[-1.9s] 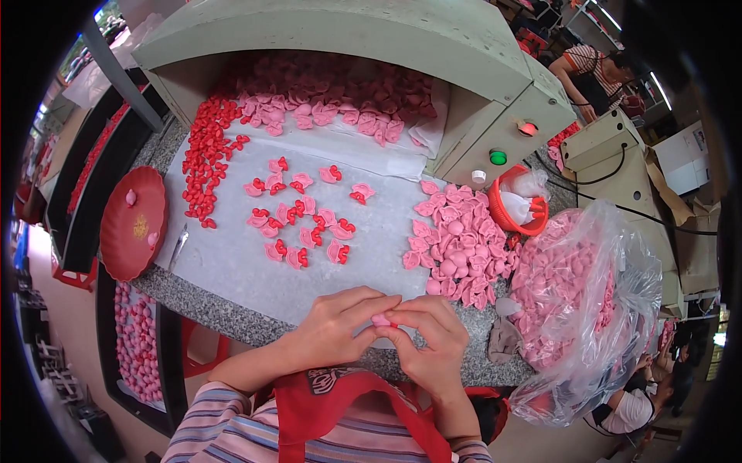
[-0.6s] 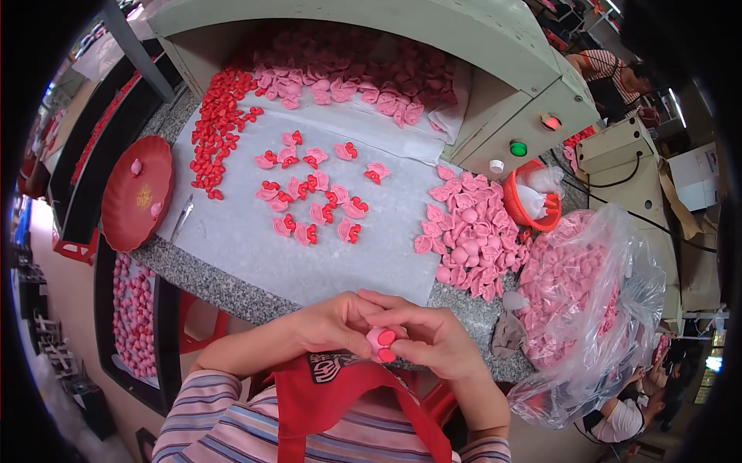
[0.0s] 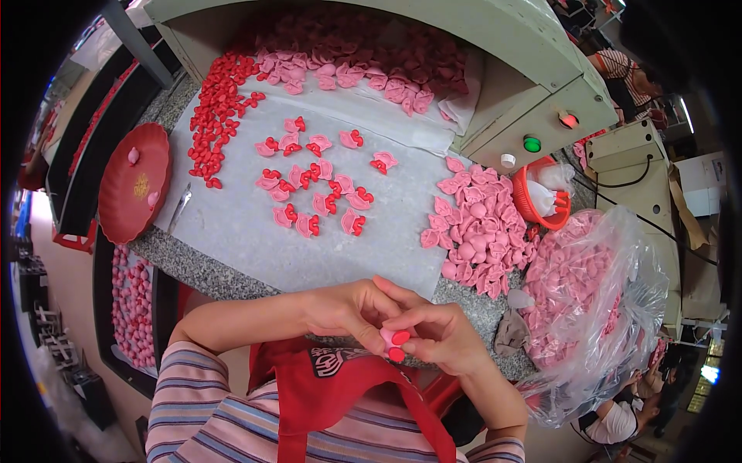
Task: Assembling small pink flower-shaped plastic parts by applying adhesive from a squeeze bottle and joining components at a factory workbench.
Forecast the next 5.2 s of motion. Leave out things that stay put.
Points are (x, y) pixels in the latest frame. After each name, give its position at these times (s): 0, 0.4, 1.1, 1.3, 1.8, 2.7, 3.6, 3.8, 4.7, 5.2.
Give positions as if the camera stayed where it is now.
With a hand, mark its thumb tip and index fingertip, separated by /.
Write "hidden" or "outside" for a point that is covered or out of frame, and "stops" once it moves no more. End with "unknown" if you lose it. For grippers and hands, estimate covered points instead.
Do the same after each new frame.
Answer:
round pink toy with red feet: (395, 341) (401, 339) (400, 338) (401, 338) (397, 338) (396, 339) (401, 328) (402, 327) (397, 333) (402, 315)
left hand: (379, 355)/(405, 339) (386, 349)/(414, 330) (383, 345)/(415, 328) (383, 346)/(415, 326) (386, 353)/(409, 334) (383, 358)/(410, 333) (386, 340)/(417, 321) (386, 335)/(420, 315) (378, 347)/(416, 322) (399, 335)/(414, 300)
right hand: (402, 347)/(385, 325) (407, 346)/(393, 325) (404, 349)/(398, 329) (406, 347)/(397, 325) (406, 348)/(390, 302) (408, 349)/(389, 307) (409, 337)/(392, 304) (408, 336)/(393, 303) (405, 340)/(387, 315) (403, 343)/(423, 309)

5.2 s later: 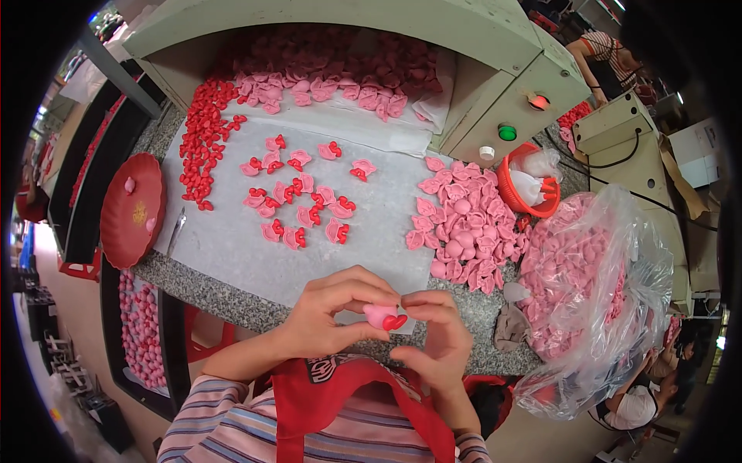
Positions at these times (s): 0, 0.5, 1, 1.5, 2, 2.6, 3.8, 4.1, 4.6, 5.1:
round pink toy with red feet: (384, 317) (393, 317) (393, 324) (392, 312) (389, 309) (388, 301) (386, 292) (381, 294) (119, 225) (135, 248)
left hand: (383, 337)/(394, 302) (379, 338)/(396, 304) (381, 343)/(394, 323) (381, 324)/(389, 310) (371, 304)/(384, 283) (375, 296)/(383, 283) (371, 305)/(373, 267) (364, 302)/(359, 259) (137, 202)/(125, 197) (251, 164)/(247, 165)
right hand: (389, 345)/(404, 310) (391, 333)/(404, 304) (387, 337)/(399, 312) (382, 327)/(396, 304) (389, 324)/(390, 281) (391, 313)/(385, 270) (375, 318)/(381, 278) (371, 314)/(374, 279) (345, 284)/(344, 264) (385, 311)/(379, 301)

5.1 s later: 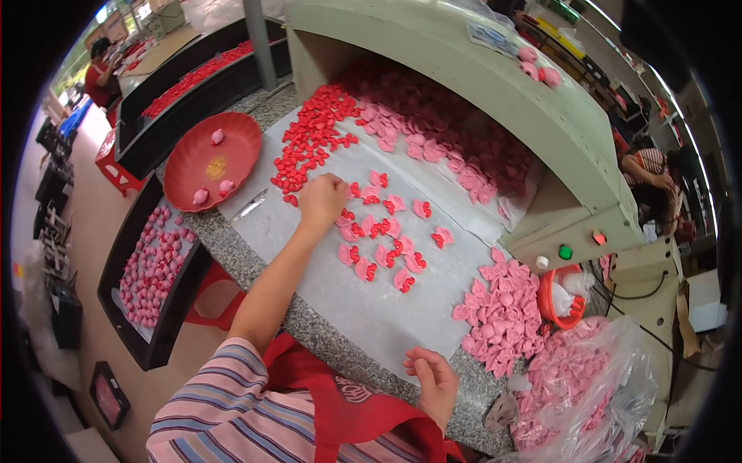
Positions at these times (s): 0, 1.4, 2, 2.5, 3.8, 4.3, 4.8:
pink half shell with red feet: (349, 191) (428, 320) (439, 322) (458, 327) (452, 356) (452, 359) (446, 339)
translucent glue squeeze bottle: (518, 383) (473, 365) (476, 361) (505, 386) (517, 381) stops
left hand: (342, 183)/(336, 181) (425, 304)/(435, 301) (428, 304)/(442, 301) (445, 312)/(458, 316) (441, 340)/(453, 334) (442, 344)/(453, 336) (435, 329)/(451, 322)
right hand: (416, 359)/(413, 349) (458, 366)/(483, 352) (466, 362)/(482, 350) (497, 386)/(509, 386) (446, 352)/(464, 351) (446, 356)/(458, 351) (496, 396)/(521, 404)

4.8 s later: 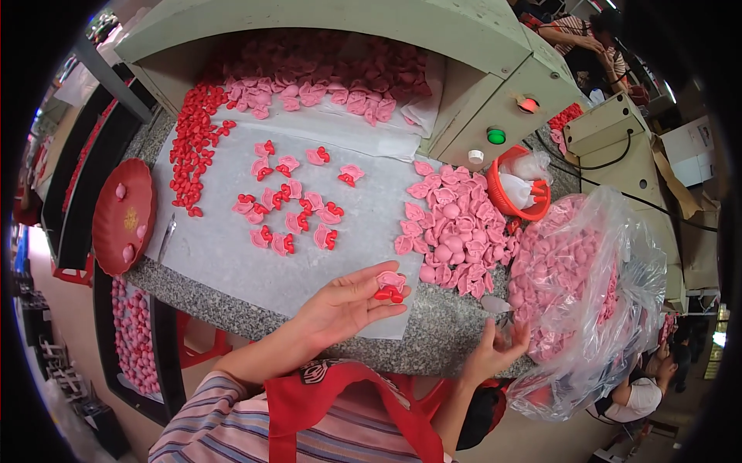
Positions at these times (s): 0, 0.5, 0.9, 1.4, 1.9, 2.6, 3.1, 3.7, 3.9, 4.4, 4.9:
pink half shell with red feet: (391, 286) (389, 297) (387, 295) (386, 297) (386, 299) (388, 301) (389, 302) (386, 303) (386, 304) (383, 302) (377, 300)
translucent glue squeeze bottle: (495, 304) (498, 314) (441, 355) (422, 373) (421, 370) (420, 372) (422, 375) (426, 372) (434, 370) (446, 369) (449, 367)
left hand: (372, 279)/(394, 263) (364, 284)/(396, 269) (358, 280)/(389, 270) (360, 283)/(388, 272) (361, 285)/(389, 273) (362, 286)/(392, 276) (365, 286)/(394, 277) (362, 289)/(391, 278) (359, 289)/(390, 277) (357, 289)/(385, 277) (352, 287)/(377, 271)
right hand: (488, 320)/(519, 320) (490, 308)/(507, 305) (433, 357)/(459, 326) (404, 363)/(423, 346) (404, 359)/(421, 342) (402, 359)/(420, 341) (404, 359)/(422, 344) (411, 361)/(427, 344) (413, 357)/(429, 340) (414, 352)/(437, 337) (417, 352)/(439, 336)

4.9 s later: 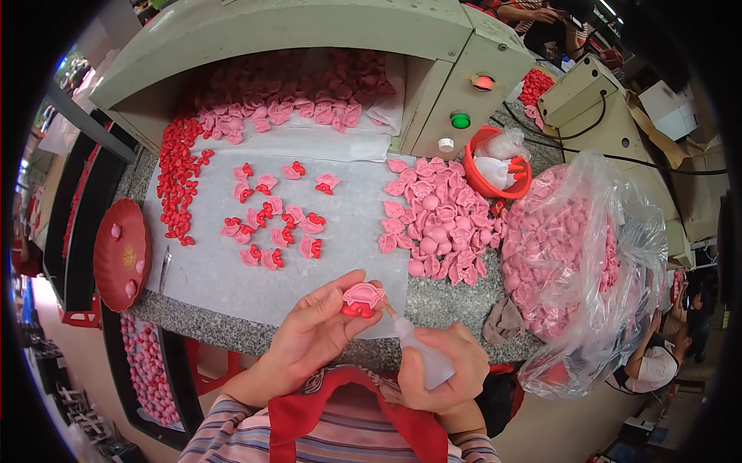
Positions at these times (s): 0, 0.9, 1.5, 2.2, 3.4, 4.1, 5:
translucent glue squeeze bottle: (425, 357) (426, 355) (422, 357) (409, 361) (406, 372) (396, 373) (400, 376)
left hand: (335, 291)/(360, 272) (329, 289)/(354, 269) (325, 283)/(357, 268) stops
right hand: (407, 346)/(424, 328) (411, 343)/(426, 327) (407, 347)/(424, 328) (399, 348)/(412, 332) (395, 361)/(410, 343) stops

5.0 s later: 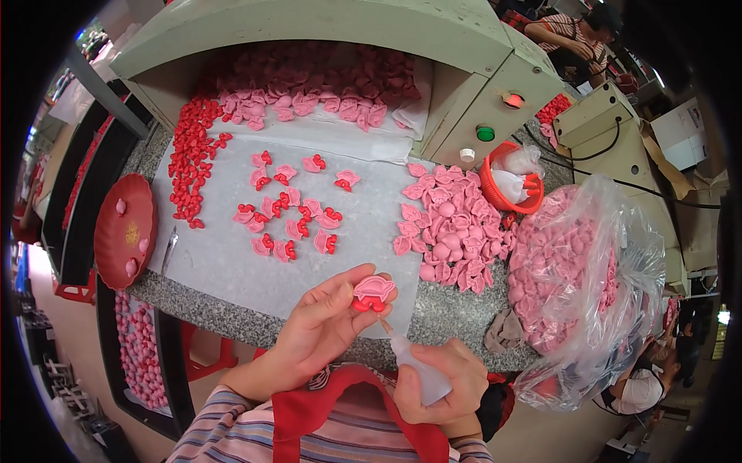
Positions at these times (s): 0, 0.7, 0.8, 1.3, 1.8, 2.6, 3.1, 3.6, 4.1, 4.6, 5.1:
pink half shell with red feet: (373, 293) (375, 298) (376, 298) (377, 297) (375, 297) (360, 287) (360, 281) (368, 283) (378, 293) (386, 299) (386, 302)
translucent glue squeeze bottle: (421, 374) (416, 372) (416, 372) (428, 376) (507, 303) (503, 293) stops
plain pink half shell: hidden hidden hidden hidden hidden (450, 278) (396, 305) (400, 305) (398, 307) (397, 311) hidden
left hand: (342, 281)/(372, 266) (348, 288)/(375, 272) (348, 288)/(376, 271) (349, 286)/(374, 269) (348, 285)/(368, 267) (336, 281)/(357, 263) (331, 269)/(358, 259) (337, 270)/(364, 261) (348, 284)/(374, 268) (364, 299)/(382, 277) (368, 308)/(384, 282)
right hand: (403, 364)/(422, 346) (401, 364)/(415, 345) (403, 363)/(416, 345) (412, 368)/(426, 349) (498, 303)/(508, 296) (439, 280)/(449, 273) (406, 316)/(402, 299) (399, 312)/(409, 299) (396, 318)/(411, 291) (398, 319)/(407, 295) unknown

